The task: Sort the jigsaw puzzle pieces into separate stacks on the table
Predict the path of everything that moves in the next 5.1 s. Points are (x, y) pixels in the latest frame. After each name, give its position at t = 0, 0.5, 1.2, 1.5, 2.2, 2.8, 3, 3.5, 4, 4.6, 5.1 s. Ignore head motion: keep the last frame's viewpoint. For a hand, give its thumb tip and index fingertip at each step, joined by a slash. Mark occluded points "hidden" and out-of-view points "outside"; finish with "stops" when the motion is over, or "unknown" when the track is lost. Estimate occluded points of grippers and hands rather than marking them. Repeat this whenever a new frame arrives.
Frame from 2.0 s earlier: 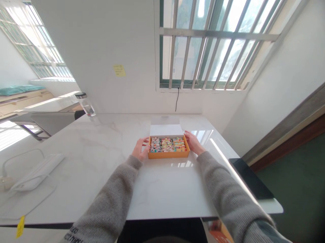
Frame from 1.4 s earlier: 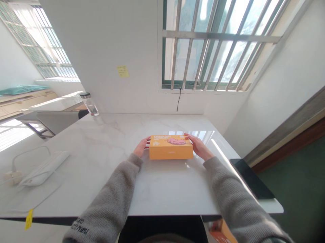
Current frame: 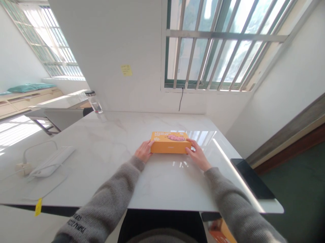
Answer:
orange puzzle box: (171, 142) (172, 146) (168, 143) (169, 143) (170, 142) (170, 145) (169, 145) (167, 140) (166, 133) stops
left hand: (150, 150)/(154, 141) (155, 155)/(157, 144) (156, 152)/(154, 139) (156, 152)/(154, 139) (156, 153)/(154, 140) (153, 153)/(154, 141) (154, 153)/(155, 142) (156, 148)/(153, 136) (154, 142)/(152, 131) (150, 143)/(148, 133) (148, 160)/(151, 157)
right hand: (186, 148)/(186, 140) (184, 148)/(182, 138) (177, 146)/(171, 140) (177, 145)/(171, 140) (176, 152)/(172, 141) (177, 150)/(188, 134) (176, 151)/(185, 139) (178, 150)/(180, 140) (178, 143)/(179, 133) (180, 143)/(184, 130) (185, 161)/(181, 155)

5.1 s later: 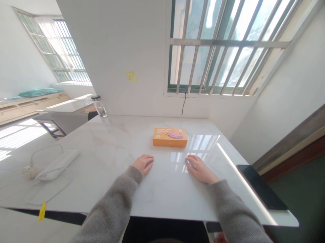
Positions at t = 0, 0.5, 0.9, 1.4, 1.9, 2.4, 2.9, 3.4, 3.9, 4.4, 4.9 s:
orange puzzle box: (170, 137) (170, 137) (169, 137) (170, 137) (171, 139) (171, 138) (171, 137) (164, 144) (162, 147) (165, 148) (170, 144)
pile of orange, teal and green puzzle pieces: hidden hidden hidden hidden hidden hidden (168, 139) (164, 143) (162, 145) (164, 146) (169, 142)
left hand: (151, 164)/(154, 161) (149, 162)/(152, 160) (150, 148)/(151, 144) (151, 149)/(153, 145) (153, 147)/(154, 143) (156, 150)/(155, 137) (156, 153)/(159, 140) (148, 154)/(152, 152) (142, 152)/(145, 151) (160, 154)/(157, 144) (162, 148)/(161, 142)
right hand: (189, 166)/(184, 160) (191, 163)/(185, 160) (191, 149)/(185, 144) (189, 149)/(185, 145) (189, 147)/(188, 142) (190, 147)/(188, 140) (184, 140)/(177, 139) (177, 132)/(173, 126) (177, 138)/(173, 138) (183, 157)/(180, 150) (184, 163)/(184, 150)

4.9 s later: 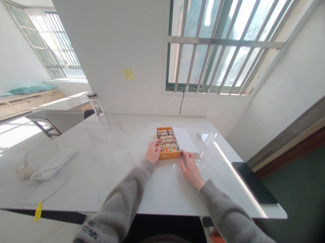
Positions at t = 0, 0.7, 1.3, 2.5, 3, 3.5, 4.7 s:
orange puzzle box: (168, 143) (170, 141) (164, 139) (144, 138) (140, 140) (146, 137) (172, 138)
pile of orange, teal and green puzzle pieces: (168, 140) (171, 139) (161, 139) hidden hidden hidden (143, 143)
left hand: (160, 147)/(159, 140) (161, 149)/(161, 142) (154, 152)/(158, 147) (132, 143)/(133, 137) (129, 148)/(127, 141) (138, 145)/(137, 137) (176, 151)/(179, 144)
right hand: (182, 161)/(182, 149) (181, 152)/(182, 143) (171, 147)/(168, 140) (147, 144)/(146, 135) (141, 146)/(140, 139) (152, 142)/(151, 136) unknown

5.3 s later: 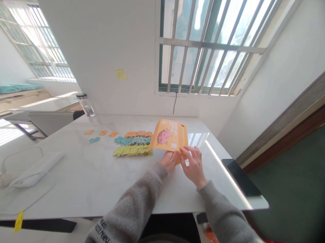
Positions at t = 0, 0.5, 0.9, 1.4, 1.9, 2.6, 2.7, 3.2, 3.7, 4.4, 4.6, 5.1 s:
orange puzzle box: (171, 138) (169, 142) (175, 141) (179, 145) (178, 147) (177, 145) (175, 145) (173, 146) (171, 146) (178, 146) (179, 144) (202, 138)
left hand: (178, 150)/(184, 148) (175, 157)/(180, 154) (166, 161)/(169, 158) (161, 152)/(161, 149) (161, 157)/(161, 152) (167, 160)/(170, 151) (167, 158)/(169, 149) (172, 161)/(175, 149) (162, 151)/(167, 143) (167, 159)/(169, 156) stops
right hand: (183, 156)/(182, 149) (182, 152)/(180, 152) (185, 149)/(185, 149) (190, 159)/(189, 157) (180, 161)/(180, 151) (181, 152)/(182, 146) (184, 152)/(184, 144) (180, 151)/(177, 145) (174, 154)/(173, 147) (176, 159)/(169, 153) (173, 160)/(168, 155) (198, 146)/(194, 143)

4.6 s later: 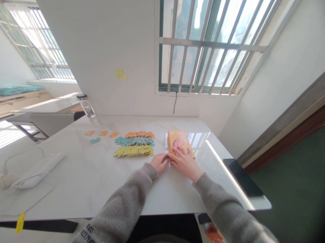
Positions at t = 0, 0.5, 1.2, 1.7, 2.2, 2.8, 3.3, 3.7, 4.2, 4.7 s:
orange puzzle box: (180, 144) (203, 138) (209, 138) stops
pile of orange, teal and green puzzle pieces: (135, 144) (135, 144) (135, 144) (135, 144) (135, 144) (135, 144) (135, 144) (145, 146) (160, 149) (156, 147)
left hand: (168, 161)/(170, 155) (167, 161)/(170, 155) (152, 155)/(156, 153) (118, 154)/(120, 147) (98, 141)/(95, 137) (100, 134)/(101, 131) (124, 136)/(125, 132) (142, 137)/(142, 132) (155, 138)/(154, 135) (151, 144)/(150, 137)
right hand: (173, 160)/(169, 155) (199, 146)/(195, 143) (167, 159)/(161, 153) (154, 158)/(149, 151) (145, 152)/(142, 146) (145, 151)/(143, 145) (146, 142)/(146, 136) (150, 134)/(151, 130) (162, 135)/(161, 129) (152, 146)/(152, 138)

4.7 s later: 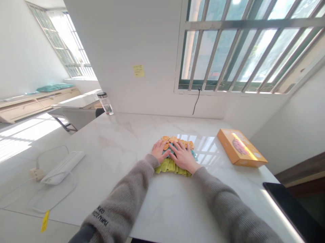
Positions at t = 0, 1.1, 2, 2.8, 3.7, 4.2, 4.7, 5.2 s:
pile of orange, teal and green puzzle pieces: (175, 155) (178, 151) (177, 150) (178, 149) (179, 150) (179, 150) (179, 150) (179, 153)
small stack of green-backed puzzle pieces: hidden hidden (175, 160) (177, 163) (175, 166) (180, 160) (169, 168) (182, 194)
left hand: (169, 151)/(167, 142) (169, 169)/(167, 149) (171, 165)/(169, 155) (177, 171)/(176, 155) (177, 173)/(176, 154) (180, 165)/(176, 160) (170, 168)/(169, 165) (178, 182)/(176, 176)
right hand: (171, 154)/(170, 145) (180, 168)/(175, 161) (188, 164)/(180, 154) (186, 167)/(177, 156) (182, 169)/(177, 161) (185, 163)/(183, 155) (186, 170)/(179, 163) (192, 167)/(182, 161)

